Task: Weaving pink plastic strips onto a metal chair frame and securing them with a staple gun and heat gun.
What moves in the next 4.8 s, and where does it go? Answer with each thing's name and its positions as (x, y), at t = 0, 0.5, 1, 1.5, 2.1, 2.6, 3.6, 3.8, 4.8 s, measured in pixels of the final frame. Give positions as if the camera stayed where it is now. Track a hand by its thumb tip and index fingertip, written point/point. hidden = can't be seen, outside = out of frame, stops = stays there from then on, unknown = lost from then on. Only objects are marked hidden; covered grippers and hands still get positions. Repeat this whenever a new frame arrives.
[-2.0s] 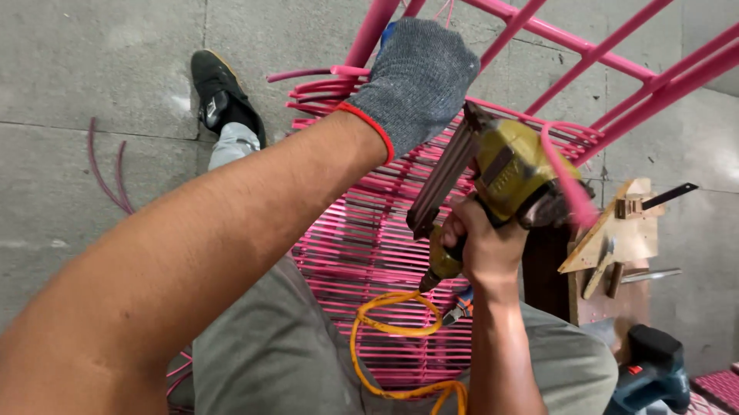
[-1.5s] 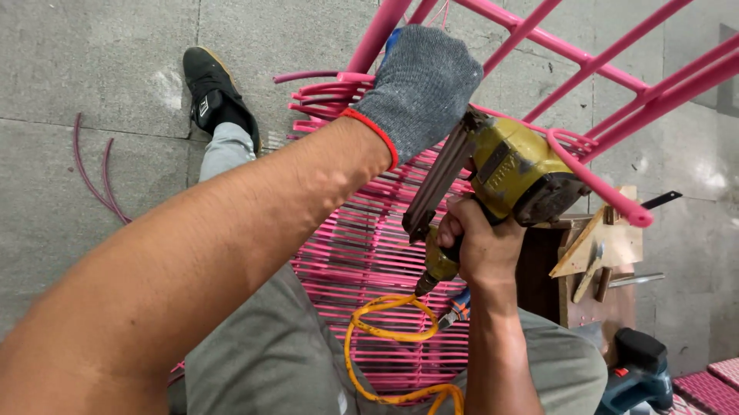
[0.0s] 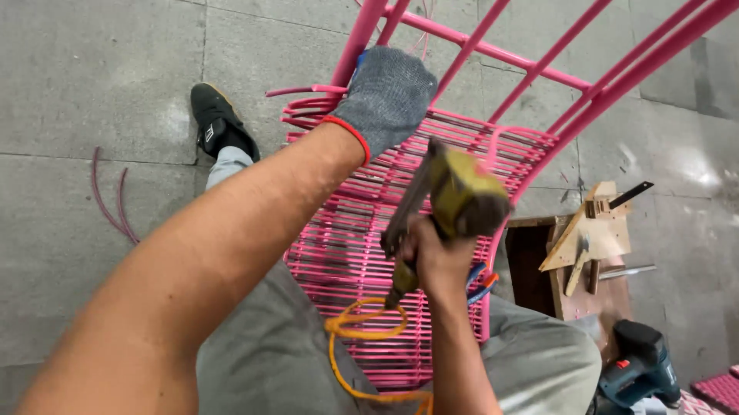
yellow pneumatic staple gun: (448, 207) (458, 246) (466, 249) (472, 254) (459, 253) (432, 240) (419, 194) (427, 181) (410, 159)
thin pink plastic strip: (439, 112) (446, 113) (459, 116) (466, 120) (470, 124) (468, 120) (450, 109) (450, 109) (427, 101)
left hand: (414, 99)/(410, 94) (414, 101)/(408, 106) (376, 100)/(375, 99) (351, 82)/(342, 82) (357, 91)/(340, 90) (359, 101)/(353, 96) (353, 91)/(351, 83) (351, 90)/(349, 84) (368, 85)/(360, 73)
right hand: (416, 220)/(417, 235) (427, 256)/(433, 262) (435, 263)/(437, 277) (439, 265)/(445, 274) (426, 262)/(432, 265) (400, 257)/(409, 256) (386, 203)/(393, 215) (393, 192)/(398, 207) (386, 174)/(384, 174)

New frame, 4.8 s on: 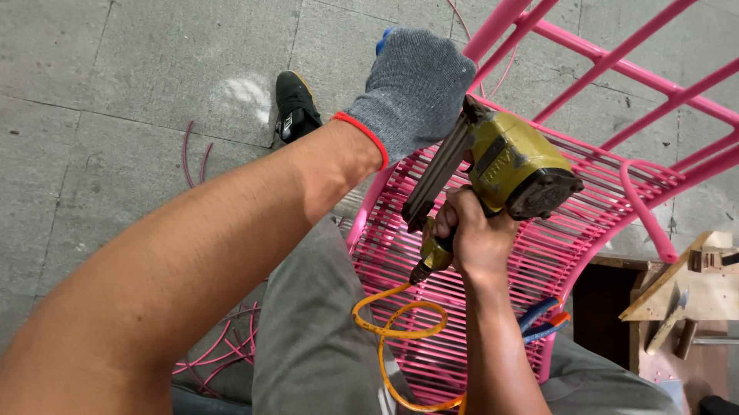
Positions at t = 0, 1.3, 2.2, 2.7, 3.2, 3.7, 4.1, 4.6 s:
yellow pneumatic staple gun: (491, 179) (474, 158) (471, 312) (471, 337) (471, 337) (471, 337) (435, 321) (586, 263)
thick pink plastic strip: (633, 194) (633, 194) (633, 194) (633, 194) (636, 152) (547, 138) (562, 133) (548, 134)
thin pink plastic strip: (525, 120) (521, 109) (627, 139) stops
left hand: (454, 95)/(447, 81) (467, 85)/(447, 72) (394, 216)/(379, 207) (671, 264)/(669, 250) (593, 160)/(577, 147) (570, 144)/(566, 137) (573, 149)/(570, 144) (569, 151)/(567, 141)
right hand: (460, 191)/(458, 190) (433, 174)/(434, 181) (459, 322)/(474, 286) (609, 223)/(598, 217) (590, 144)/(578, 143) (496, 251)/(482, 253) (429, 359)/(431, 293) (540, 275)/(538, 282)

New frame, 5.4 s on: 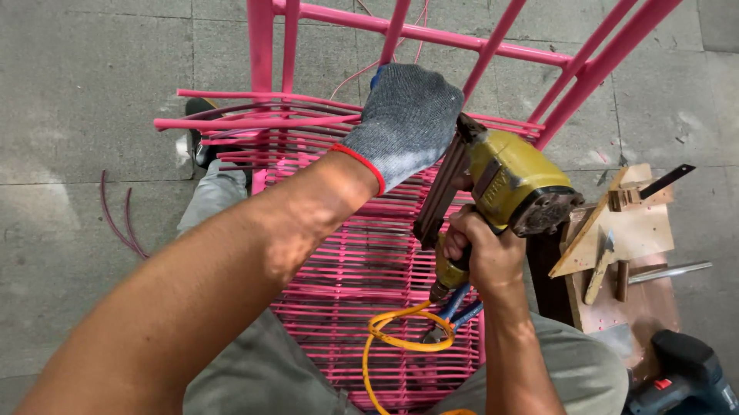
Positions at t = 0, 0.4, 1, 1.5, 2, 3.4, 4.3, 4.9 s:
yellow pneumatic staple gun: (494, 196) (492, 196) (491, 188) (494, 245) (454, 248) (416, 188) (425, 254) (419, 252)
thick pink plastic strip: (352, 118) (351, 118) (351, 115) (354, 115) (397, 117) (341, 109) (364, 110) (378, 111)
left hand: (440, 116)/(435, 116) (444, 114)/(439, 112) (443, 110)/(438, 108) (405, 104)/(402, 100) (367, 108)/(368, 111) (365, 109)/(363, 108) (346, 99)/(352, 94) (307, 86)/(307, 81)
right hand: (458, 217)/(459, 185) (453, 217)/(456, 184) (453, 214)/(459, 228) (462, 265)/(467, 273) (419, 272)/(429, 281) (386, 217)/(383, 188) (394, 272)/(394, 281) (385, 273)/(388, 284)

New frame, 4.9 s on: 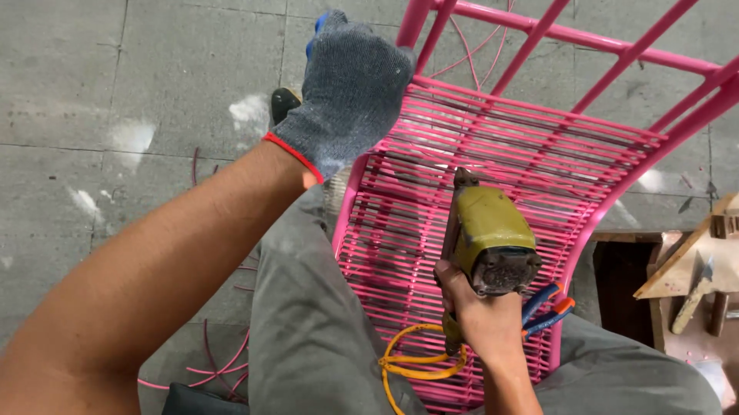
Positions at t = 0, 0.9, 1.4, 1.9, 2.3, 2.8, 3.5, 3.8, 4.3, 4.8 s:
yellow pneumatic staple gun: (485, 248) (442, 275) (444, 308) (444, 308) (444, 308) (444, 308) (435, 291) (454, 174) (428, 140) (426, 135)
thick pink plastic strip: (473, 95) (471, 84) (475, 87) (463, 84) (465, 95) (480, 96) (481, 85) (484, 82) (475, 77) (478, 75)
left hand: (390, 73)/(390, 69) (382, 63)/(374, 51) (387, 76)/(373, 66) (376, 80)/(372, 67) (395, 82)/(377, 84) (405, 81)/(383, 79) (400, 73)/(376, 63) (386, 69)/(375, 61) (395, 66)/(381, 53) (398, 66)/(383, 52)
right hand: (444, 266)/(447, 277) (430, 306)/(456, 251) (461, 187)/(461, 176) (415, 73)/(423, 75) (418, 77)/(424, 80) (430, 77)/(436, 69) (442, 324)/(450, 262) (422, 202)/(424, 190) (404, 166)/(409, 134) (404, 164)/(407, 129)

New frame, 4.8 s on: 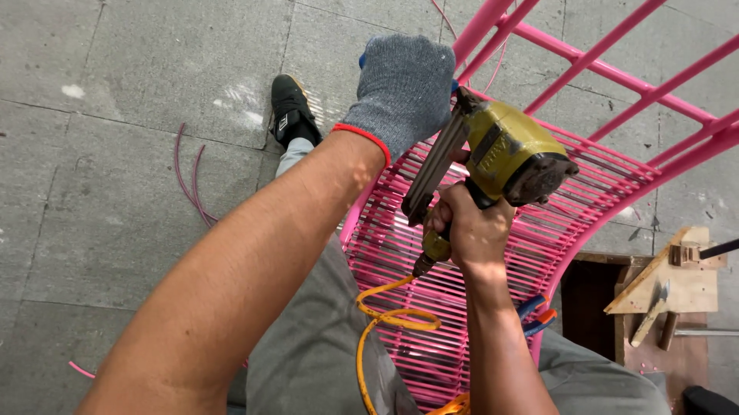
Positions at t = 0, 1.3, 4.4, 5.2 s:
yellow pneumatic staple gun: (487, 165) (475, 153) (435, 311) (435, 311)
left hand: (449, 91)/(436, 75) (448, 80)/(434, 71) (496, 181)/(470, 138) (408, 234)/(416, 201)
right hand: (449, 187)/(454, 153) (433, 172)/(439, 160) unknown

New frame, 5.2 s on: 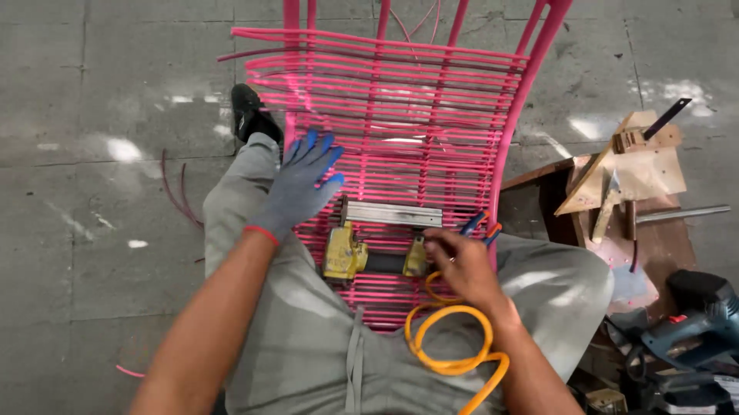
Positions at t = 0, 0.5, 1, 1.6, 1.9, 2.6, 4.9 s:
pink woven metal chair frame: (398, 144) (398, 144) (403, 128) (408, 140) (387, 126) (396, 135) (398, 140)
left hand: (334, 177)/(333, 146) (284, 143)/(283, 159) (302, 142)/(288, 140) (303, 149)/(287, 147) (291, 157)/(278, 154) (294, 146)/(277, 144) (289, 113)/(286, 134)
right hand: (430, 248)/(426, 233) (473, 214)/(469, 208) (428, 182)/(430, 162) (363, 117)/(345, 88) (409, 106)/(387, 80) (375, 94)/(356, 60) (595, 202)/(586, 201)

